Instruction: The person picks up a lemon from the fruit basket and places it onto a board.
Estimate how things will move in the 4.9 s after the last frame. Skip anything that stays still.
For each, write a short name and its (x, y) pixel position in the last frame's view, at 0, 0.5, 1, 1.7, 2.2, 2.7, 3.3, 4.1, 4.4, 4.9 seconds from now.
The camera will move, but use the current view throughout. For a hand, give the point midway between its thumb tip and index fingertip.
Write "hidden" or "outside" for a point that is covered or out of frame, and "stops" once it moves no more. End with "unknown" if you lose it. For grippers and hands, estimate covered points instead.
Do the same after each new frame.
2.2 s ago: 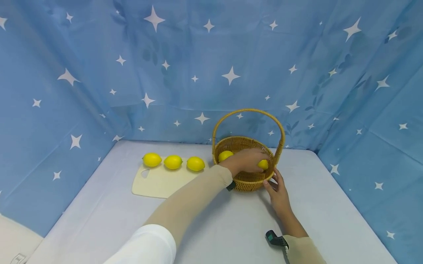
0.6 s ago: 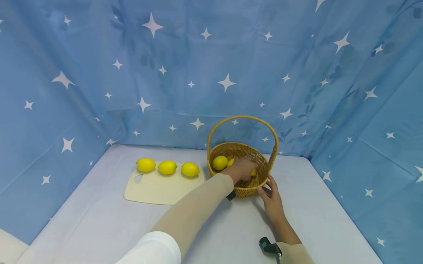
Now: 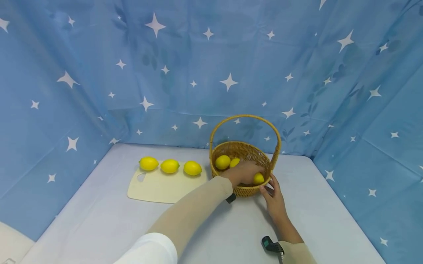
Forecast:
yellow lemon: (258, 178) (258, 175) (255, 176) (235, 179) (214, 183) (199, 184) (193, 188) (191, 188) (191, 188) (185, 181)
left hand: (266, 179) (266, 178) (261, 177) (244, 181) (222, 185) (206, 187) (199, 189) (198, 190) (198, 191) (207, 189)

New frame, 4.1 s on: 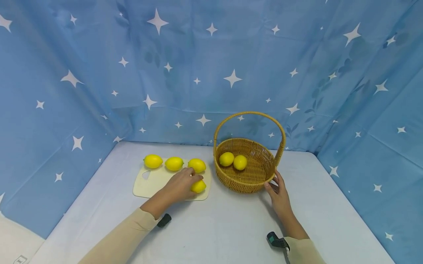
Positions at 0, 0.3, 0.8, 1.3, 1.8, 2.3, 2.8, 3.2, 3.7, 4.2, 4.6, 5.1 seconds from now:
yellow lemon: (240, 162) (240, 162) (240, 162) (240, 162) (240, 162) (245, 163) (245, 163) (246, 163) (246, 163) (248, 166) (252, 169) (252, 171)
left hand: (202, 188) (203, 188) (211, 186) (233, 178) (253, 170) (256, 164) (257, 161) (253, 160) (252, 161) (249, 166) (253, 174) (256, 173)

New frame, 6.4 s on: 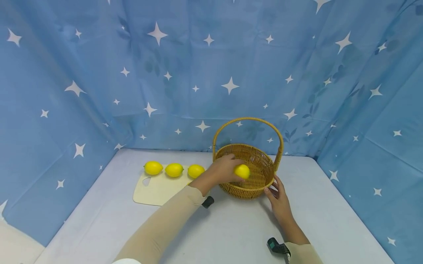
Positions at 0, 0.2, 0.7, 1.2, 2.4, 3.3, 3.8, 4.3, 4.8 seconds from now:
yellow lemon: (242, 172) (239, 171) (228, 170) (209, 172) (176, 186) stops
left hand: (248, 173) (246, 173) (235, 173) (216, 175) (182, 187) (176, 189) (177, 190) (178, 187) (193, 181)

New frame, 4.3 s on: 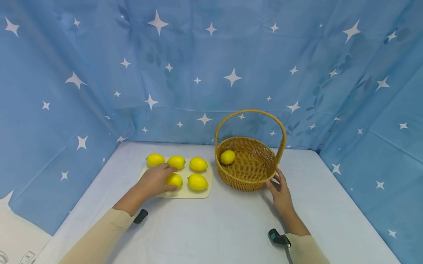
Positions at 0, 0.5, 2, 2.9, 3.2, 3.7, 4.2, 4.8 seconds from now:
yellow lemon: (227, 157) (227, 157) (227, 157) (236, 159) (238, 161) (240, 163) (240, 164) (240, 160)
left hand: (180, 180) (195, 174) (241, 162) (241, 159) (242, 162) (245, 161) (246, 162) (243, 159)

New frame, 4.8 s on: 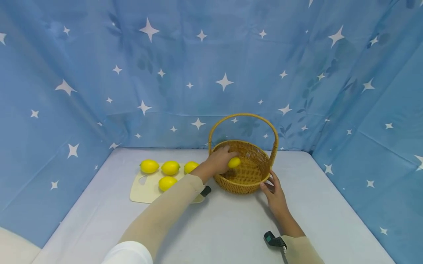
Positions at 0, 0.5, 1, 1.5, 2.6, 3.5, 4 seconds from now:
yellow lemon: (234, 163) (227, 161) (213, 166) (196, 170) (158, 174) (145, 183) (146, 185)
left hand: (237, 161) (232, 163) (218, 168) (201, 173) (163, 176) (147, 183) (148, 185)

